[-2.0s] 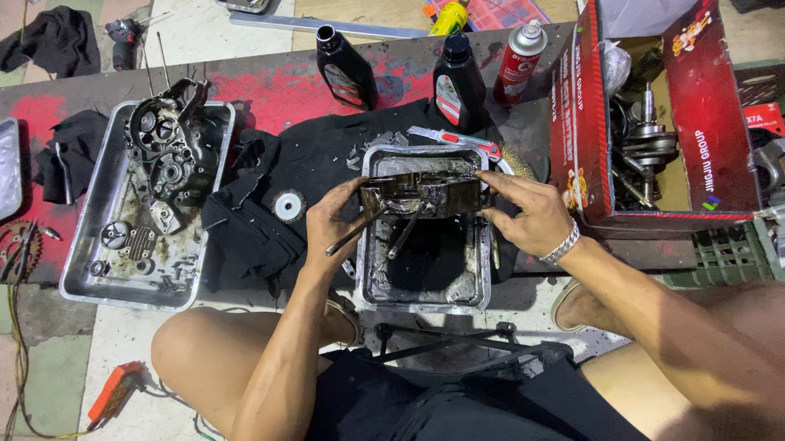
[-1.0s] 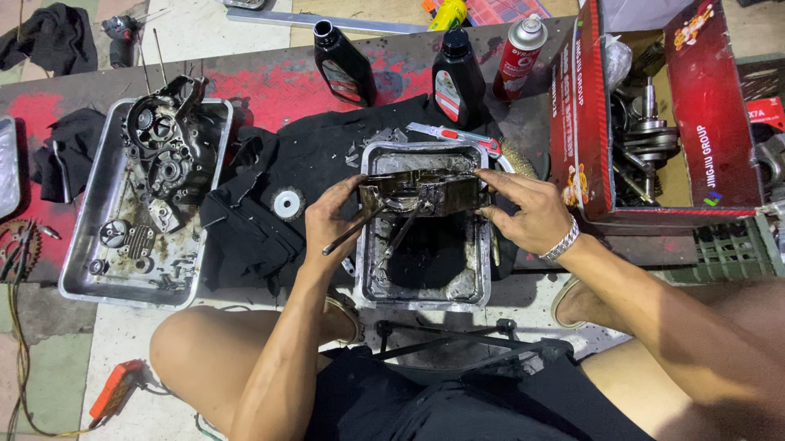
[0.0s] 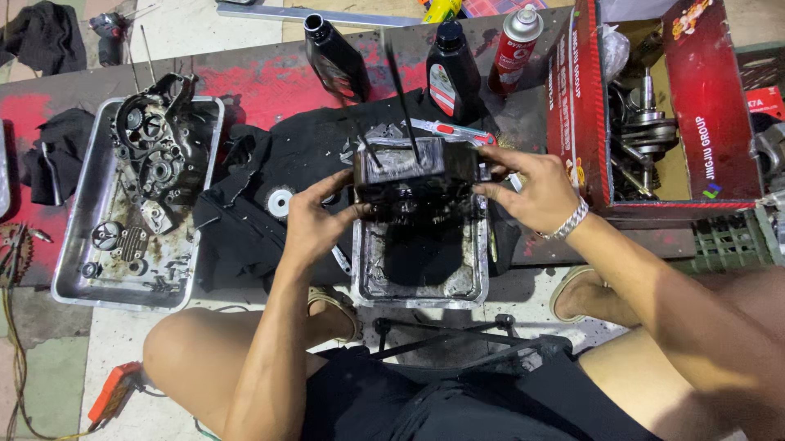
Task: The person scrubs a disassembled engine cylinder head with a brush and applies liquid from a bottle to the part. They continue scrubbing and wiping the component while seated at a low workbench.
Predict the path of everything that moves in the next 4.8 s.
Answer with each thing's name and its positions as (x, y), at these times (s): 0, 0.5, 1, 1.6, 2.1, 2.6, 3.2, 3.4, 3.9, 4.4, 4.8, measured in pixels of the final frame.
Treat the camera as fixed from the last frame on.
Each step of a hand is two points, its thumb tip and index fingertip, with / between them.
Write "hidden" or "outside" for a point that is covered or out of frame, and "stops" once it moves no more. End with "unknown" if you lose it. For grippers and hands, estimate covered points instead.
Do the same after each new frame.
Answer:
oily engine crankcase half with two long studs: (417, 181) (421, 206) (422, 207) (418, 213) (420, 225) (405, 237) (402, 187) (409, 154) (402, 96) stops
left hand: (365, 209)/(349, 173) (374, 199)/(367, 182) (383, 200)/(374, 191) (382, 203)/(372, 193) (391, 211)/(380, 204) (390, 209)/(380, 197) (380, 198)/(375, 178) (385, 191)/(378, 172) (397, 178)/(398, 174) (415, 165)/(415, 158) (315, 168)/(348, 136)
right hand: (479, 194)/(481, 149) (473, 185)/(477, 173) (470, 185)/(473, 197) (470, 191)/(473, 199) (470, 200)/(485, 187) (467, 210)/(474, 177) (476, 217)/(480, 192) (482, 207)/(481, 183) (493, 200)/(491, 195) (476, 142)/(442, 159) (406, 136)/(397, 130)

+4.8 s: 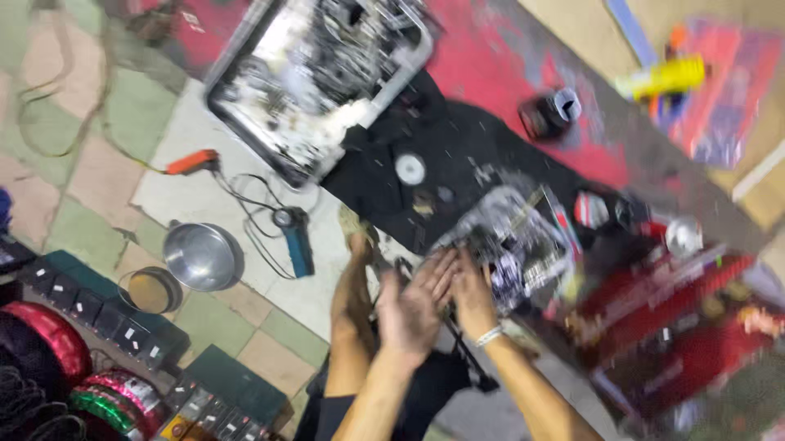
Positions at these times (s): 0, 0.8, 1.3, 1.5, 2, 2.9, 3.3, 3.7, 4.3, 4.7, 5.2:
left hand: (391, 273)/(427, 254) (76, 325)/(126, 304) outside outside outside unknown
right hand: (459, 279)/(460, 251) (235, 241)/(252, 220) (18, 44)/(57, 37) outside outside outside unknown

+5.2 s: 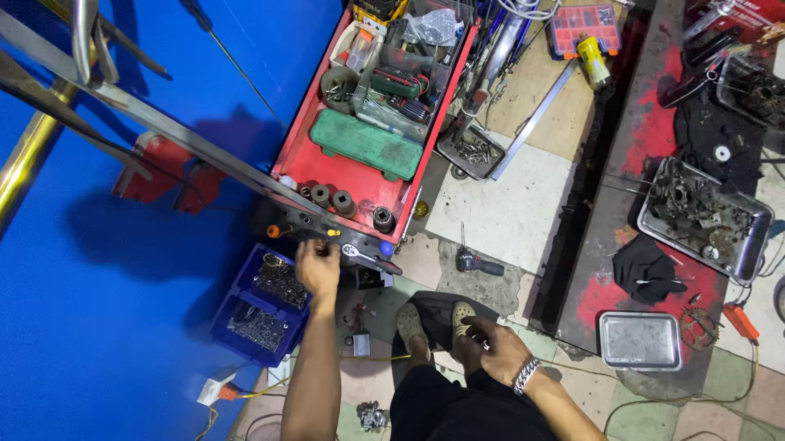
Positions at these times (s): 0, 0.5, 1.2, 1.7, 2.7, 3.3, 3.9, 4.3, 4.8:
thin metal scraping tool: hidden (500, 342) outside outside outside outside outside (773, 7) (698, 62)
left hand: (334, 244)/(324, 245) (506, 350)/(498, 337) outside outside outside outside outside (719, 87)/(706, 91) (657, 114)/(647, 119)
right hand: (467, 342)/(469, 321) (501, 350)/(508, 306) outside outside outside outside outside (776, 14)/(766, 15) (699, 64)/(692, 65)

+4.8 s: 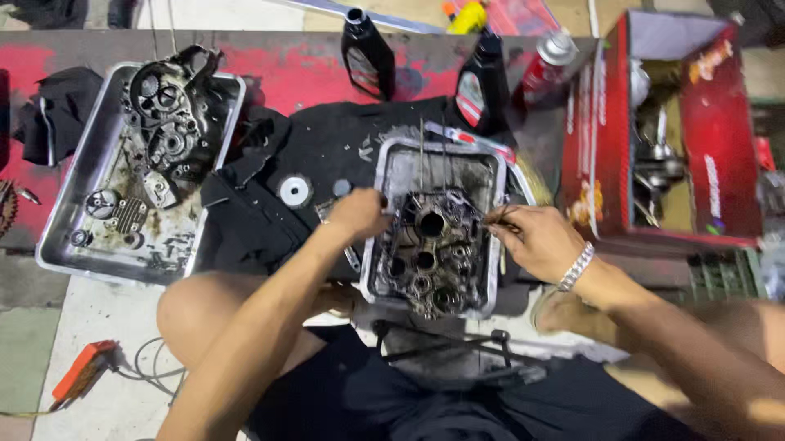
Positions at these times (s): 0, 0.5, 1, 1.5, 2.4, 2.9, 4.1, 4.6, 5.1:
oily engine crankcase half with two long studs: (435, 249) (433, 233) (432, 228) stops
thin metal scraping tool: (502, 220) (480, 197) (475, 200) (479, 196) (473, 199) (463, 176) (462, 178) (478, 214) (480, 201)
left hand: (386, 219)/(378, 210) (394, 223)/(390, 210) (389, 222)/(392, 206) (385, 225)/(390, 203) (388, 221)/(390, 200) (391, 219)/(391, 200) (391, 217)/(388, 198) stops
right hand: (495, 223)/(492, 214) (476, 208)/(471, 199) (478, 202)/(473, 199) (478, 201)/(473, 195) (476, 202)/(473, 199) (471, 192)/(467, 179) (466, 191)/(467, 182) (473, 209)/(470, 204) (470, 202)/(467, 196)

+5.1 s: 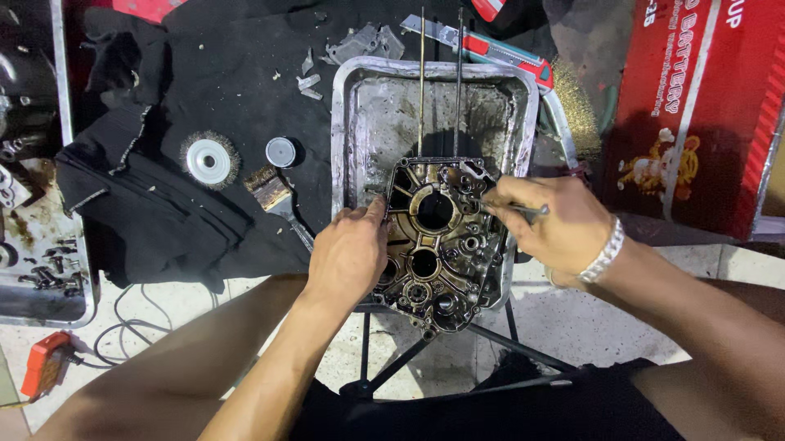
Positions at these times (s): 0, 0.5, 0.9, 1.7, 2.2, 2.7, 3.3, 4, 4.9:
thin metal scraping tool: (513, 208) (494, 237) (508, 213) (489, 219) (482, 217) (506, 208) (508, 192) (511, 197) (466, 175)
right hand: (497, 209)/(492, 200) (493, 222)/(488, 213) (494, 211)/(493, 201) (489, 247)/(479, 231) (481, 248)/(472, 233) (488, 207)/(481, 195) (481, 199)/(484, 190) (491, 206)/(498, 196) (472, 198)/(468, 186)

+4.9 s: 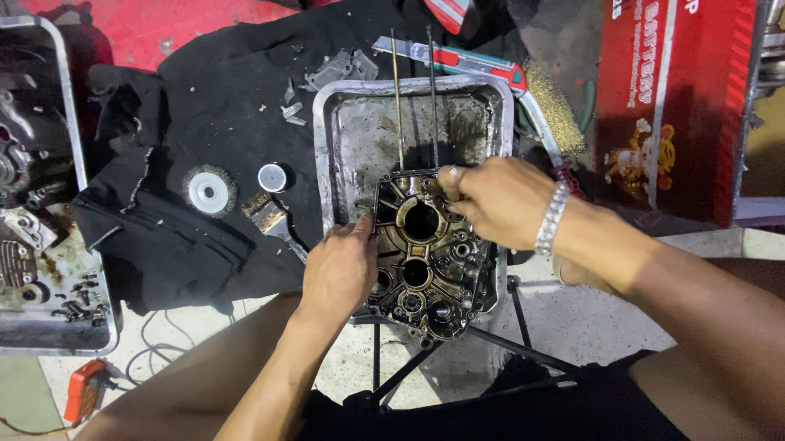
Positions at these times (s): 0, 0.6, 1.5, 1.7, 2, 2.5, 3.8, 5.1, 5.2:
thin metal scraping tool: (451, 181) (467, 212) (450, 218) (458, 193) (429, 182) (421, 186) (427, 193) (435, 272) (429, 243)
right hand: (459, 204)/(454, 192) (441, 211)/(441, 201) (427, 211)/(428, 203) (423, 201)/(428, 193) (407, 193)/(415, 185) (403, 190)/(413, 186) (391, 203)/(397, 198) (450, 265)/(401, 264) (447, 251)/(414, 253)

